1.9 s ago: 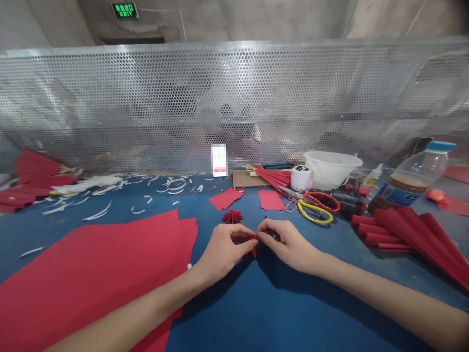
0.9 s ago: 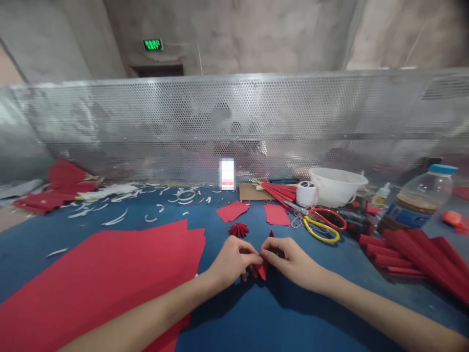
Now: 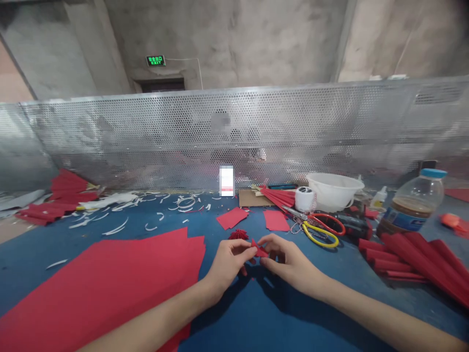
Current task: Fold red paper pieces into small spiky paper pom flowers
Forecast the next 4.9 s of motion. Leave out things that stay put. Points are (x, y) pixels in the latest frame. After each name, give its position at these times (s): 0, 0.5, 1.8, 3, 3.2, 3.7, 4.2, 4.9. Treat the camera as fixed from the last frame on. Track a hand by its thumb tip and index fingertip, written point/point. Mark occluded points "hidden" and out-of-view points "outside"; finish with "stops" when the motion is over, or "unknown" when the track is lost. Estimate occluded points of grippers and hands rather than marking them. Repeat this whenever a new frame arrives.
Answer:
small folded red paper piece: (259, 251) (258, 255) (261, 255) (263, 262) (262, 262) (262, 263) (263, 264) (259, 260)
left hand: (259, 247)/(259, 253) (262, 258)/(261, 255) (262, 257)/(258, 253) (264, 264)/(265, 261) (264, 265)/(266, 261) (263, 264)/(266, 261) (263, 264)/(267, 255) (261, 261)/(264, 258)
right hand: (260, 260)/(258, 251) (264, 253)/(259, 244) (263, 253)/(262, 254) (267, 254)/(268, 269) (267, 259)/(266, 269) (265, 255)/(267, 269) (271, 268)/(270, 272) (264, 257)/(264, 265)

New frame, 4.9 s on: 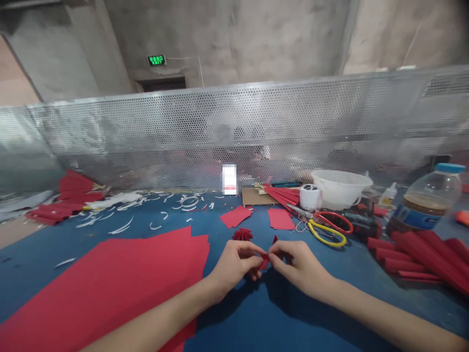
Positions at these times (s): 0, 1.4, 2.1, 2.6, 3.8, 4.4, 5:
small folded red paper piece: (264, 261) (265, 264) (264, 267) (264, 262) (265, 249) stops
left hand: (266, 262)/(269, 259) (265, 262)/(268, 260) (270, 259)/(268, 259) (267, 252)/(261, 251) (269, 255)/(266, 250) (269, 256)/(267, 260) (269, 254)/(267, 267)
right hand: (269, 258)/(269, 266) (272, 263)/(271, 273) (270, 263)/(272, 274) (268, 269)/(271, 276) (269, 248)/(273, 265) (268, 254)/(268, 265) (269, 255)/(273, 267)

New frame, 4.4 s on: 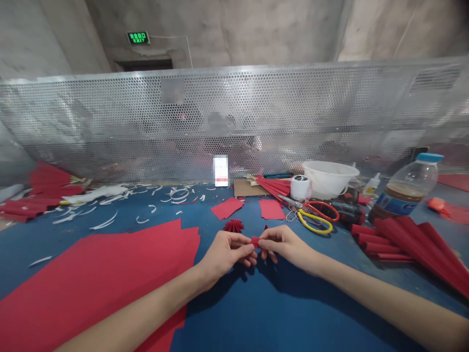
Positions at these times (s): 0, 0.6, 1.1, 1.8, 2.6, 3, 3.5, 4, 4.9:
small folded red paper piece: (255, 242) (255, 242) (255, 248) (251, 240) (262, 248) (260, 246) (257, 240) (257, 242) (252, 258)
left hand: (259, 245)/(256, 249) (259, 242)/(256, 256) (258, 251)/(258, 257) (260, 246)/(263, 248) (264, 248)/(264, 259) (262, 247)/(262, 261) (256, 239)/(257, 250) (258, 242)/(260, 249) (231, 228)/(237, 217)
right hand: (258, 243)/(258, 253) (258, 244)/(262, 255) (260, 252)/(263, 256) (261, 247)/(253, 246) (261, 243)/(266, 250) (260, 237)/(265, 248) (257, 243)/(259, 249) (258, 245)/(260, 253) (254, 265)/(259, 260)

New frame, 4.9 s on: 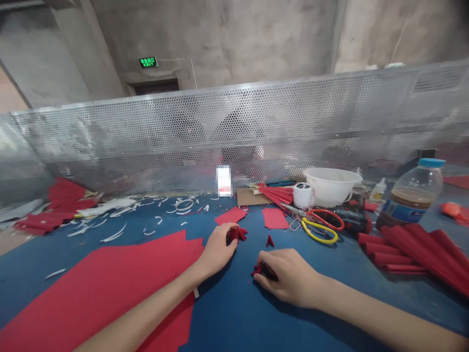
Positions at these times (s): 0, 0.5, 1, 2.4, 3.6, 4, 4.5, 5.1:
spiky red paper pom flower: (237, 234) (241, 233) (239, 236) (243, 247) (246, 250) (250, 257) stops
left hand: (235, 239)/(240, 228) (234, 239)/(249, 229) (239, 240)/(243, 235) (243, 250)/(249, 245) (248, 253)/(251, 243) (254, 253)/(256, 251) stops
right hand: (258, 277)/(263, 272) (260, 270)/(263, 273) (261, 272)/(262, 274) (261, 266)/(251, 261) (264, 264)/(250, 261) (266, 261)/(255, 255) stops

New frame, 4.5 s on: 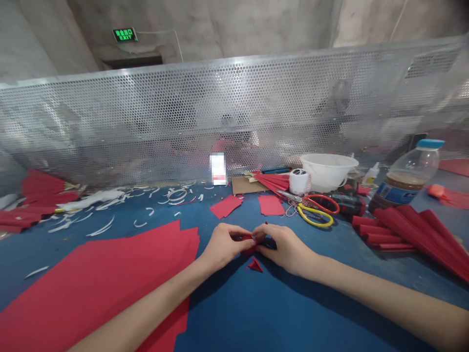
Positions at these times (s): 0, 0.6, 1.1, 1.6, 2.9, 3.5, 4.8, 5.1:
small folded red paper piece: (255, 265) (255, 265) (255, 265) (255, 265) (261, 234) (258, 236) (262, 236) (261, 241)
right hand: (260, 248)/(253, 240) (259, 247)/(253, 240) (260, 247)/(252, 238) (260, 248)/(253, 238) (266, 241)/(258, 235) (262, 239)/(257, 240) (265, 234)/(266, 239) (265, 237)/(264, 241)

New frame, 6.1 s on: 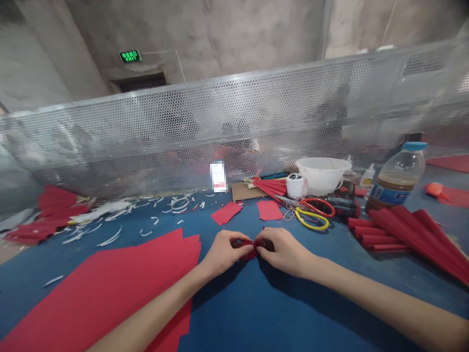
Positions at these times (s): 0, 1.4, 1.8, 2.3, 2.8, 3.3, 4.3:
left hand: (256, 248)/(256, 246) (255, 247)/(258, 245) (254, 248)/(257, 244) (254, 249)/(258, 243) (255, 249)/(260, 241) (255, 250)/(255, 235) (257, 249)/(256, 243)
right hand: (262, 248)/(257, 250) (265, 253)/(266, 255) (267, 253)/(262, 254) (262, 252)/(262, 253) (264, 250)/(261, 252) (263, 248)/(264, 251) (263, 248)/(265, 254)

